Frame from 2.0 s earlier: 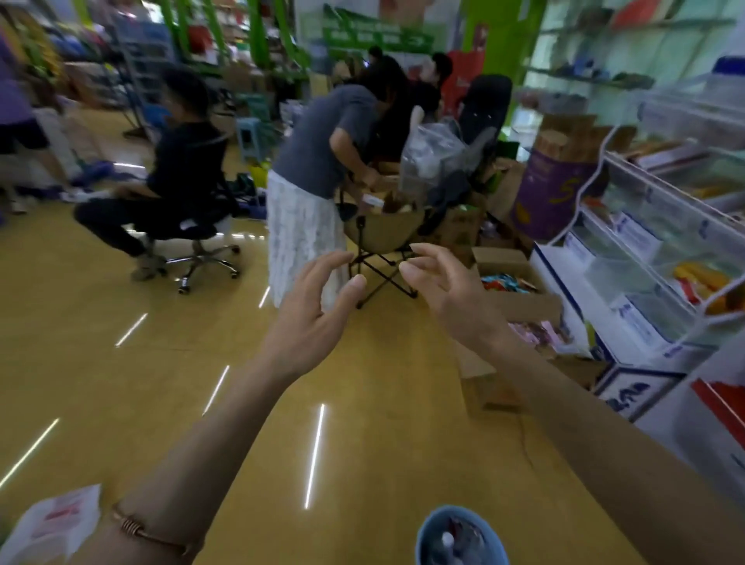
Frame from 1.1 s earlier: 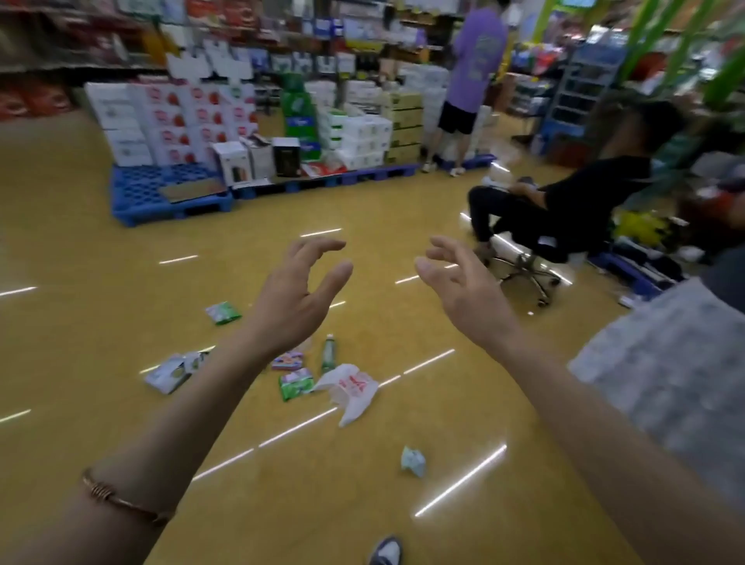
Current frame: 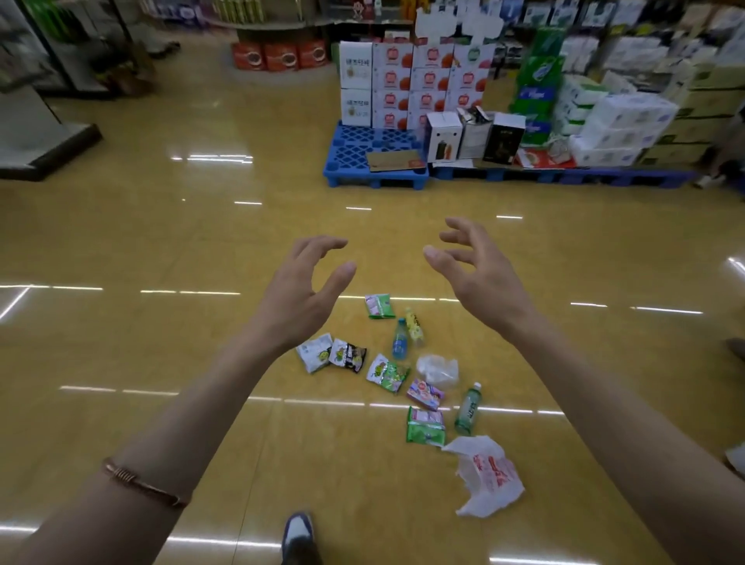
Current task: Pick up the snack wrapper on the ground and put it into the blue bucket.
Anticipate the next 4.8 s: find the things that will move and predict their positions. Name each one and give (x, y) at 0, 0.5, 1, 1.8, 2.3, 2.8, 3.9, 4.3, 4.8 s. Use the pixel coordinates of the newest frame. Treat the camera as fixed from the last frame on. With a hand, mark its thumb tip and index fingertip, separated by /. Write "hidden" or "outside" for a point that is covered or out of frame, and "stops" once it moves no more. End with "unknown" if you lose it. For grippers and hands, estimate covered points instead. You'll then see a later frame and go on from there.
left hand: (351, 263)/(349, 238) (286, 186)/(291, 171) (323, 141)/(328, 127) (372, 147)/(378, 136) (373, 178)/(382, 170) (378, 241)/(383, 232) (371, 339)/(377, 328) (359, 359)/(372, 342) (346, 371)/(369, 349)
right hand: (427, 243)/(447, 210) (346, 173)/(371, 156) (369, 138)/(391, 127) (402, 151)/(422, 147) (395, 177)/(418, 175) (389, 246)/(411, 242) (374, 347)/(390, 335) (372, 368)/(385, 351) (374, 385)/(385, 355)

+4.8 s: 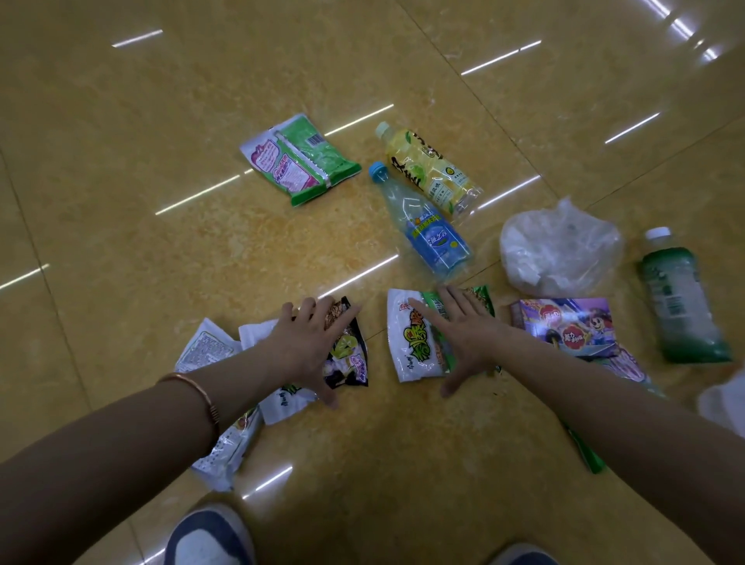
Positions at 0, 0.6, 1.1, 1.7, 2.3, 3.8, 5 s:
black and white snack wrapper: (317, 363) (321, 357) (329, 341) (345, 255) hidden hidden hidden
green and white snack wrapper: (435, 333) (432, 332) (422, 321) (476, 256) hidden hidden hidden
left hand: (338, 403)/(357, 297) (336, 380)/(356, 302) (351, 357)/(330, 266) (379, 265)/(323, 181) unknown
right hand: (438, 392)/(412, 290) (430, 374)/(410, 295) (413, 346)/(420, 281) (463, 244)/(463, 202) unknown

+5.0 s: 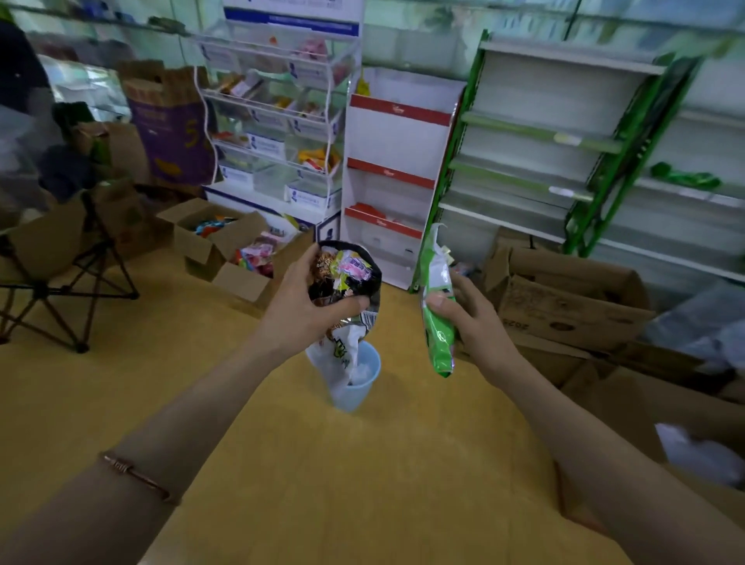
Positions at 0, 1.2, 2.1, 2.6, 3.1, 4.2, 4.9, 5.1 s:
black and white snack wrapper: (342, 305) (384, 184) (337, 168) (340, 197) (338, 286) (348, 358) (350, 366) (348, 368)
green and white snack wrapper: (438, 303) (418, 180) (364, 161) (357, 182) (348, 277) (352, 346) (358, 364) (356, 368)
left hand: (368, 302)/(328, 239) (389, 195)/(364, 171) (345, 176)/(316, 165) (339, 204)/(311, 197) (341, 288)/(319, 285) (345, 361)/(340, 358) (353, 375)/(346, 362) (352, 376)/(345, 366)
right hand: (428, 299)/(427, 261) (412, 182)/(407, 176) (359, 168)/(358, 161) (350, 192)/(339, 190) (344, 282)/(336, 285) (348, 349)/(345, 346) (359, 370)/(353, 356) (360, 373)/(356, 366)

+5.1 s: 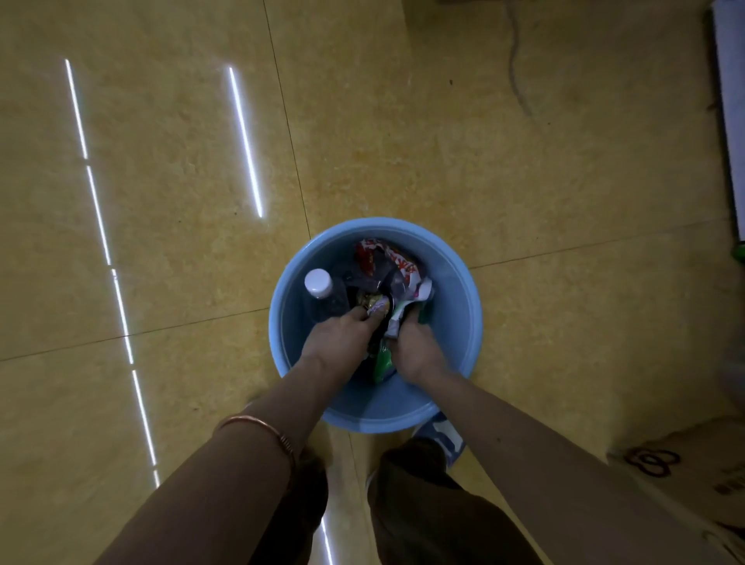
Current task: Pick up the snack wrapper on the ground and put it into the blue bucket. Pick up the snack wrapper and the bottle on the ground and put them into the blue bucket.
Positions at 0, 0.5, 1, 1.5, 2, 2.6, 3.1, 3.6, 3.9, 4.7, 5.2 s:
black and white snack wrapper: (372, 317) (377, 325) (356, 389) (356, 389) (356, 389) hidden hidden hidden hidden hidden hidden
green and white snack wrapper: (397, 326) (403, 340) (418, 393) (418, 393) (418, 393) hidden hidden hidden hidden hidden hidden
left hand: (361, 339)/(382, 296) (372, 352)/(376, 295) unknown
right hand: (393, 340)/(413, 308) (406, 343)/(421, 342) unknown

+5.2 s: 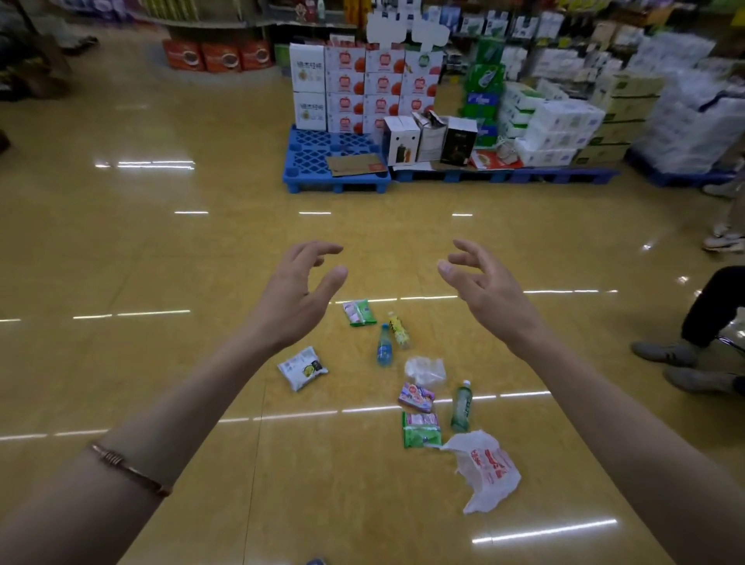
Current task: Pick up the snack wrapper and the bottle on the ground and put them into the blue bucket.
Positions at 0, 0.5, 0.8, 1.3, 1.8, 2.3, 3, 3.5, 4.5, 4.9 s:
white instant noodle packet: (303, 368) (303, 368) (303, 368) (303, 368) (303, 368) (303, 368) (303, 368) (303, 368) (322, 359) (329, 349)
left hand: (341, 265)/(345, 246) (318, 229)/(317, 214) (317, 190)/(316, 178) (329, 185)/(324, 174) (323, 192)/(324, 182) (326, 229)/(325, 217) (328, 318)/(331, 306) (318, 355)/(325, 343) (326, 351)/(322, 350) (331, 348)/(332, 347)
right hand: (441, 259)/(453, 234) (393, 220)/(407, 208) (379, 177)/(390, 169) (371, 176)/(381, 173) (367, 184)/(379, 184) (368, 229)/(378, 228) (361, 311)/(369, 308) (365, 336)/(375, 329) (369, 358)/(381, 337) (364, 351)/(375, 345)

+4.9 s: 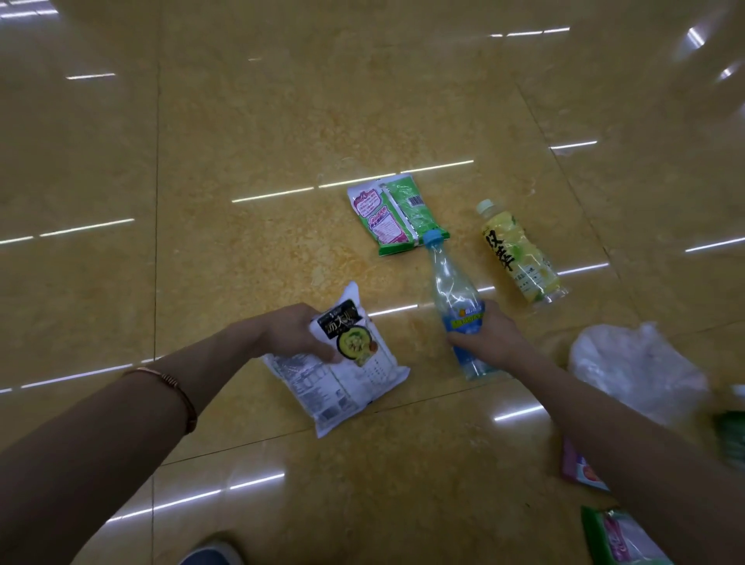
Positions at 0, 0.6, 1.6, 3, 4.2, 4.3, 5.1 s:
clear bottle with blue cap and label: (460, 308) outside hidden hidden hidden hidden hidden
left hand: (342, 359)/(343, 347) outside unknown
right hand: (446, 340)/(468, 311) outside unknown

